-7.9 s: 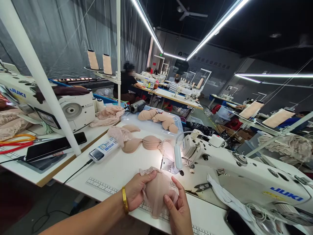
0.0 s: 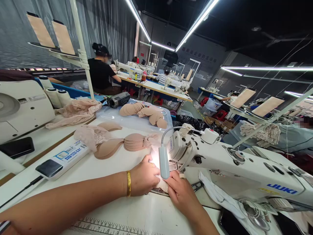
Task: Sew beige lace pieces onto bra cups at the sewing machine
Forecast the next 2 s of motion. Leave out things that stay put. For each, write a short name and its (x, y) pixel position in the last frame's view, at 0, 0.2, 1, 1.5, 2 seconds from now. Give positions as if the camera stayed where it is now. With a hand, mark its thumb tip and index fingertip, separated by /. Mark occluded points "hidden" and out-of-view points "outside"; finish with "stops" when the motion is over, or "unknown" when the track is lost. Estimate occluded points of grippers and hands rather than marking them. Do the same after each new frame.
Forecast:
beige lace bra cup: (157, 168) (157, 168) (147, 138) (137, 157) (138, 161)
left hand: (152, 180)/(150, 184) (153, 174)/(151, 178) (143, 131)/(143, 134) (145, 178)/(150, 180) (158, 175)/(156, 179)
right hand: (172, 185)/(163, 184) (171, 181)/(165, 184) (169, 180)/(162, 177) (167, 183)/(160, 181) (169, 181)/(164, 184)

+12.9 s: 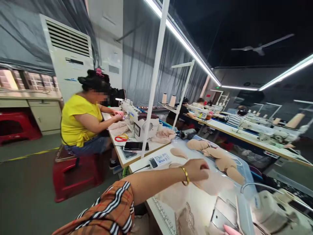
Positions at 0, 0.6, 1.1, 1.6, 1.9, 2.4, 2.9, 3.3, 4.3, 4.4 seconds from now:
beige lace cup panel: (200, 233) outside outside (202, 179) (204, 192) (203, 192) (202, 190) (203, 192) (218, 198) (218, 198)
thin beige cup lining: (214, 183) (207, 220) (219, 230) hidden hidden hidden hidden hidden hidden hidden
left hand: (207, 176)/(208, 172) (199, 206)/(202, 203) outside/(227, 228) (203, 204)/(203, 205) (211, 215)/(212, 220) (219, 224)/(215, 220) (219, 223)/(214, 218) (219, 226)/(214, 221) (230, 224)/(225, 222) (231, 224)/(226, 223)

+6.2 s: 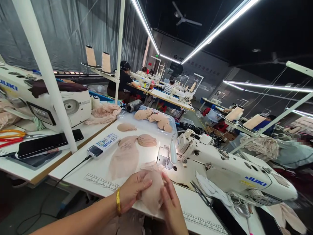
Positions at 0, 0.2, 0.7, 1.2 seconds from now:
beige lace cup panel: (151, 189) (154, 191) (156, 188) (157, 185)
left hand: (154, 178)/(157, 173) (153, 179)/(157, 172) (158, 175)/(158, 174) (161, 169)/(161, 170)
right hand: (164, 189)/(162, 176) (174, 186)/(171, 174) (167, 187)/(172, 175) (167, 187)/(173, 175)

